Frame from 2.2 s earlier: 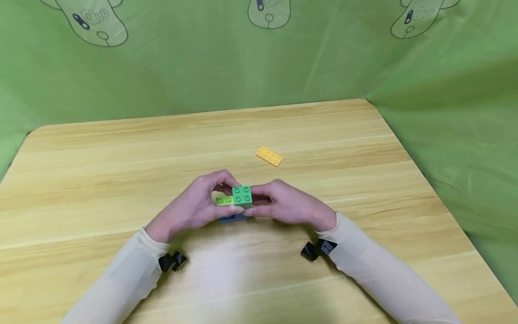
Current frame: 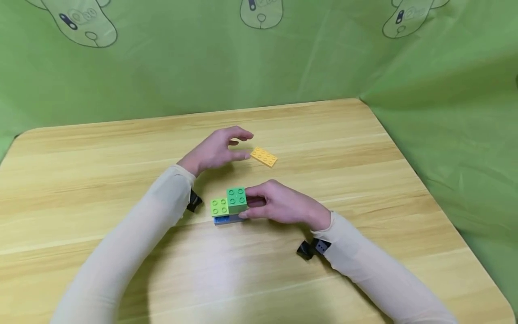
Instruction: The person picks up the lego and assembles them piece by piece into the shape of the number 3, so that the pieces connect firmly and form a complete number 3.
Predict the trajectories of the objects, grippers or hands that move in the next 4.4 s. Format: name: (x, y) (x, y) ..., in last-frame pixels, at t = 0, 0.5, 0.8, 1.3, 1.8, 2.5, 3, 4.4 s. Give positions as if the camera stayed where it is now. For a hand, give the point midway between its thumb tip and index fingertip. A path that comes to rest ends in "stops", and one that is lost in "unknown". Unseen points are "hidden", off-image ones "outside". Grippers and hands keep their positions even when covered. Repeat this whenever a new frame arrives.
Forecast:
yellow flat lego plate: (264, 157) (264, 157) (264, 156) (264, 156) (260, 153) (243, 147) (236, 151) (216, 154)
left hand: (265, 146) (269, 151) (273, 153) (273, 156) (268, 154) (251, 149) (243, 153) (222, 157)

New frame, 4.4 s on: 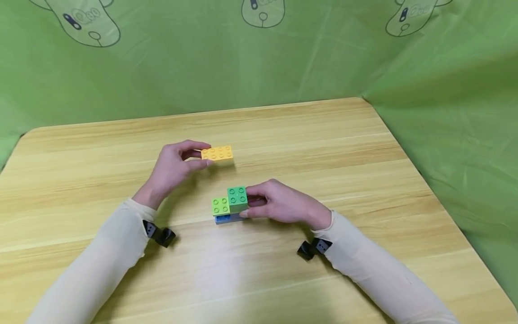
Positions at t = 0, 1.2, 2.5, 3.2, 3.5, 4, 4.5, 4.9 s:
yellow flat lego plate: (217, 153) (208, 159) (219, 179) (225, 190) (226, 190) (227, 193) stops
left hand: (224, 156) (213, 161) (222, 183) (229, 195) (230, 194) (233, 197) stops

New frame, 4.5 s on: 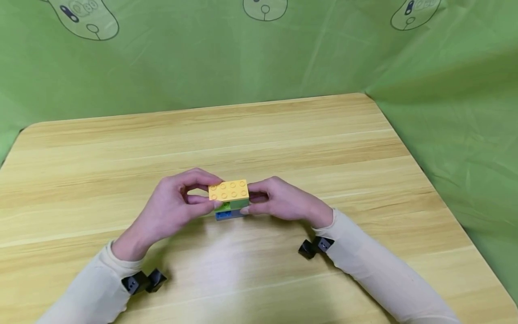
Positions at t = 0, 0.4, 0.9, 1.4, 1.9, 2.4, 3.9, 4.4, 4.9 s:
yellow flat lego plate: (229, 191) (229, 191) (228, 191) (228, 191) (229, 192) (228, 192) (224, 152) (222, 143) (223, 144)
green and blue lego stack: (231, 209) (231, 209) (231, 209) (232, 209) (232, 210) (231, 210) (232, 187) (230, 176) (230, 174)
left hand: (236, 196) (234, 196) (235, 196) (235, 196) (234, 197) (227, 192) (225, 176) (224, 167) (226, 164)
right hand: (251, 203) (250, 201) (252, 190) (252, 191) (252, 192) (252, 192) (250, 152) (249, 142) (249, 144)

